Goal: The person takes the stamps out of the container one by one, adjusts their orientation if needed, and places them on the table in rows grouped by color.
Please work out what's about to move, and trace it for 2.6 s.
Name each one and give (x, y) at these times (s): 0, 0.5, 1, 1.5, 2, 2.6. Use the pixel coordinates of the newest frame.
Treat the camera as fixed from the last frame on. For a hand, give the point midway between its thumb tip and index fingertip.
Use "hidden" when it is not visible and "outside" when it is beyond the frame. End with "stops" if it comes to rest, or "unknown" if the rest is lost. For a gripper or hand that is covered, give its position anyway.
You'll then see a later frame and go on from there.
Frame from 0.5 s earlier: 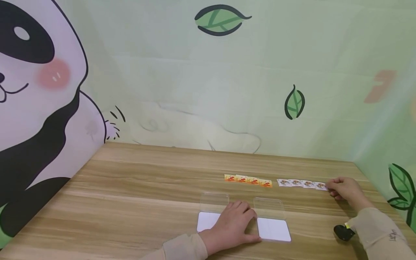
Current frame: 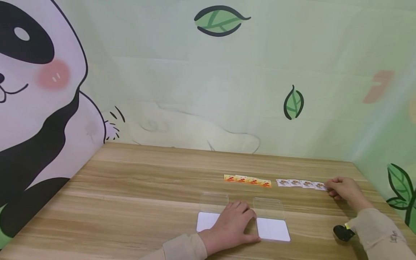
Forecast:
right hand: (314, 180) (315, 179) (316, 176) (312, 176) (303, 178) (291, 182)

